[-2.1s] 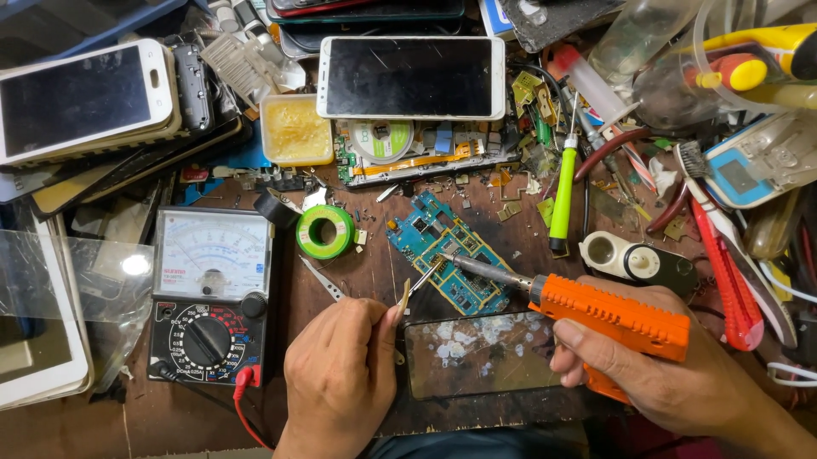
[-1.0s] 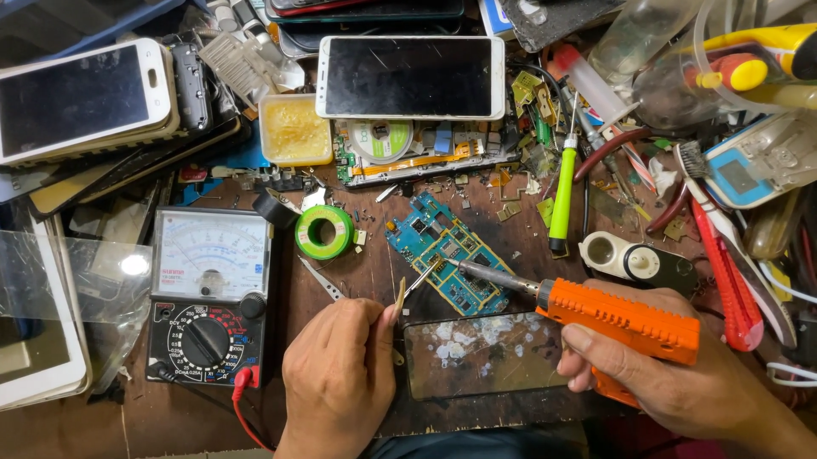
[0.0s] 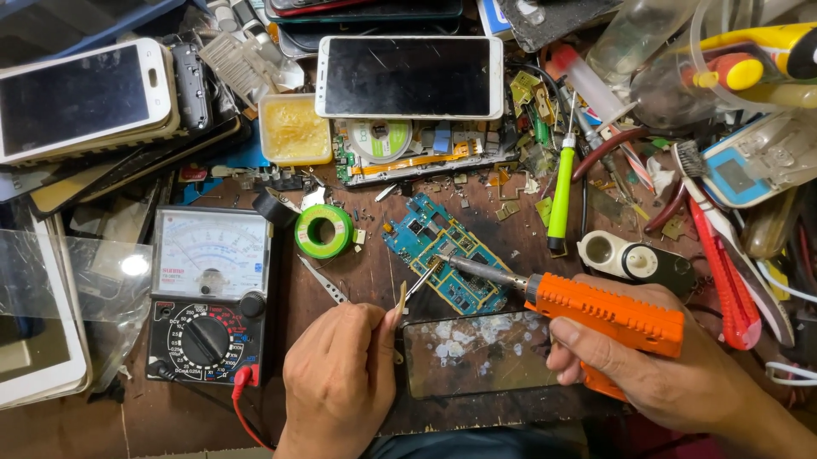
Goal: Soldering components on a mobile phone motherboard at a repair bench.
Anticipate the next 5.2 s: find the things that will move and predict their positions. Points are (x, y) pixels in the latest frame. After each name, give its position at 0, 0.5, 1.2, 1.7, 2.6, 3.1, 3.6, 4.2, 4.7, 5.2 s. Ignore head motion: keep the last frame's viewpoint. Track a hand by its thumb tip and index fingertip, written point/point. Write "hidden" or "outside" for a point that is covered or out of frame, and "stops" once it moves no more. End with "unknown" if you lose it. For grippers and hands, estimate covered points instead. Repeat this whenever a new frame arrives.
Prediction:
orange soldering gun: (594, 311) (599, 312) (599, 312) (600, 314) (603, 318) (605, 317) (611, 320) (599, 316) stops
left hand: (393, 315)/(380, 335) (390, 313)/(383, 329) (398, 313)/(387, 314) (398, 309)/(379, 314) (397, 305)/(386, 308) (395, 303)/(385, 307) (394, 307)/(380, 311) (396, 306)/(380, 313) (395, 306)/(384, 310) (389, 304)/(385, 308)
right hand: (560, 328)/(542, 328) (565, 330)/(547, 330) (567, 330)/(553, 336) (567, 330)/(553, 341) (563, 330)/(549, 345) (568, 332)/(554, 346) (577, 334)/(560, 350) (562, 332)/(544, 335) (566, 333)/(551, 338) (566, 333)/(554, 341)

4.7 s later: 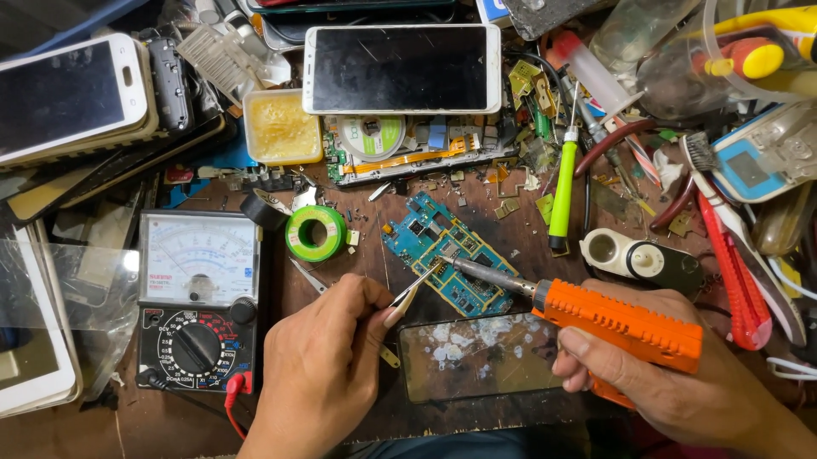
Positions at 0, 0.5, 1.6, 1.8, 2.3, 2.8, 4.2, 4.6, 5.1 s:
right hand: (568, 336)/(552, 340) (567, 336)/(555, 343) (567, 334)/(550, 331) (568, 334)/(552, 338) (567, 333)/(550, 333) (567, 332)/(548, 330) (576, 336)/(574, 363) (572, 334)/(557, 340) (571, 333)/(550, 322)

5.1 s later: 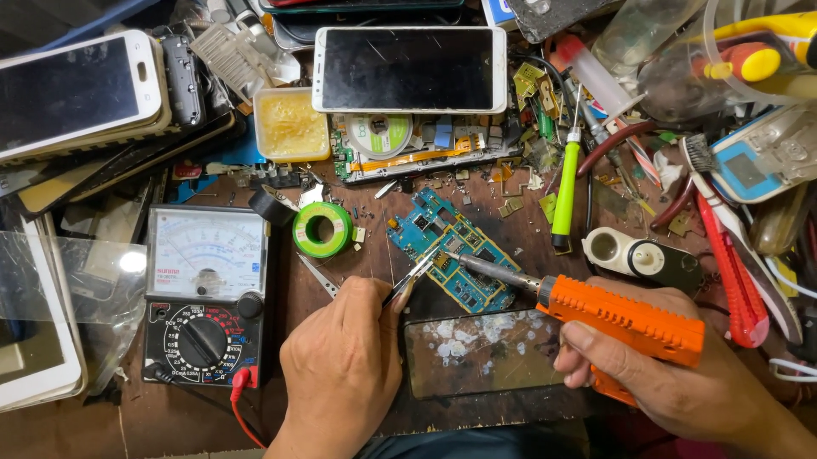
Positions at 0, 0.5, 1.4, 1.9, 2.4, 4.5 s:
orange soldering gun: (609, 314) (606, 308) (650, 296) (656, 325) (675, 377) hidden
metal tweezers: (405, 282) (406, 279) (402, 292) (395, 307) (388, 317) (399, 323)
left hand: (390, 296)/(380, 311) (392, 299)/(381, 307) (394, 306)/(382, 313) (365, 316)/(379, 311) (375, 324)/(374, 322) (381, 334)/(376, 329)
right hand: (573, 331)/(552, 321) (572, 324)/(557, 341) (624, 316)/(587, 319) (617, 346)/(590, 335) (638, 403)/(608, 383) unknown

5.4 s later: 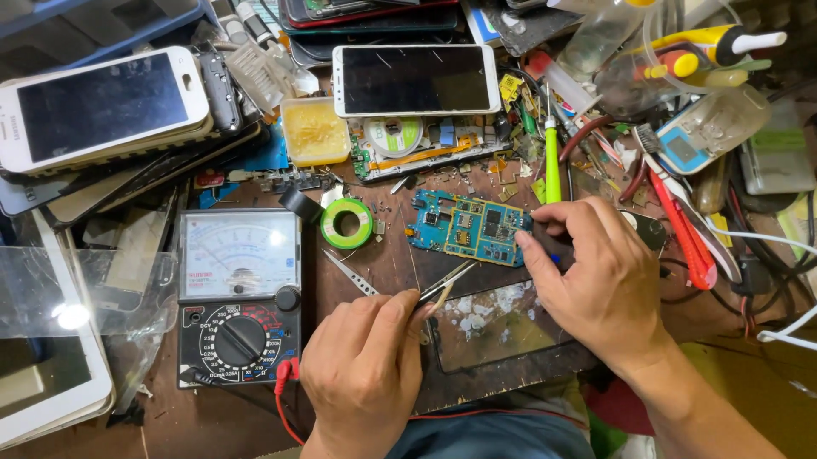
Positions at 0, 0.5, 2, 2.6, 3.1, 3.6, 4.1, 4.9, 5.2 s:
metal tweezers: (438, 286) (431, 273) (457, 287) (448, 286) (444, 287) (447, 288) (447, 290) (441, 294) (441, 294)
blue phone motherboard: (470, 229) (479, 233) (483, 250) (480, 249) (480, 248) (479, 251) (480, 254) (485, 257) (486, 257)
left hand: (421, 304)/(413, 295) (414, 295)/(406, 288) (438, 304)/(430, 301) (433, 300)/(424, 299) (421, 298)/(421, 298) (429, 300)/(421, 301) (419, 300)/(420, 303) (419, 303)/(415, 306) (420, 303)/(416, 310)
right hand: (522, 236)/(542, 219) (514, 267)/(555, 219) (542, 251)/(541, 221) (538, 249)/(534, 217) (537, 248)/(533, 218) (542, 248)/(536, 220) (543, 248)/(538, 225) (544, 278)/(551, 255) (541, 279)/(550, 258)

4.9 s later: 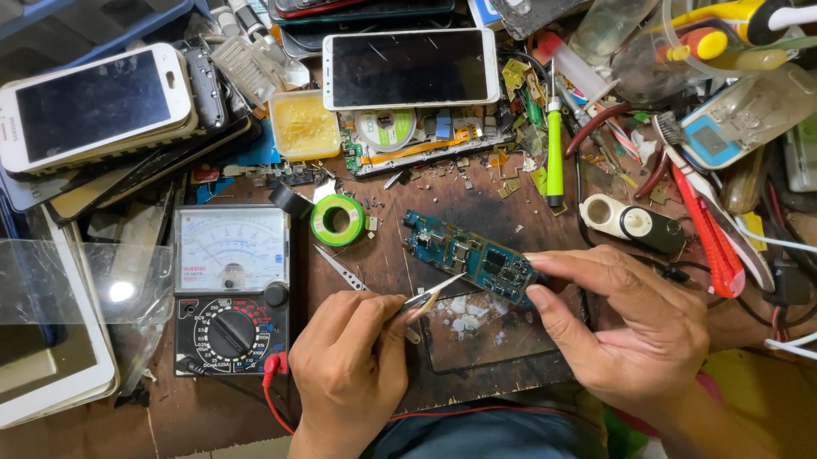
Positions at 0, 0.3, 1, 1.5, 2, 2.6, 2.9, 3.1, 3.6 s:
metal tweezers: (425, 296) (425, 295) (425, 291) (405, 287) (371, 312) (395, 343) (401, 346) (397, 340) (461, 283)
blue phone motherboard: (470, 259) (471, 259) (476, 260) (464, 279) (478, 263) (481, 259) (486, 261) (488, 262) (477, 264)
left hand: (401, 304)/(399, 307) (402, 304)/(399, 311) (401, 302)/(397, 309) (386, 305)/(378, 302) (357, 331)/(359, 315) (366, 352)/(377, 324) (341, 361)/(389, 321) (350, 345)/(391, 323) (446, 303)/(449, 293)
right hand: (532, 284)/(539, 260) (528, 285)/(537, 264) (532, 285)/(541, 256) (506, 322)/(521, 295) (541, 284)/(548, 262) (551, 286)/(554, 259) (553, 299)/(557, 277) (546, 313)/(548, 290) (489, 303)/(486, 288)

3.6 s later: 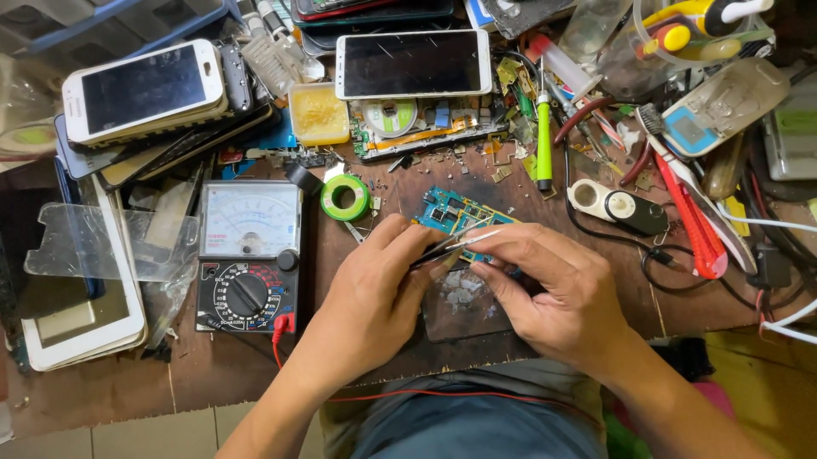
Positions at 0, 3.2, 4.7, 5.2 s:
metal tweezers: (453, 246) (438, 219) (443, 213) (447, 216)
left hand: (440, 264)/(442, 255) (433, 230)/(418, 228) stops

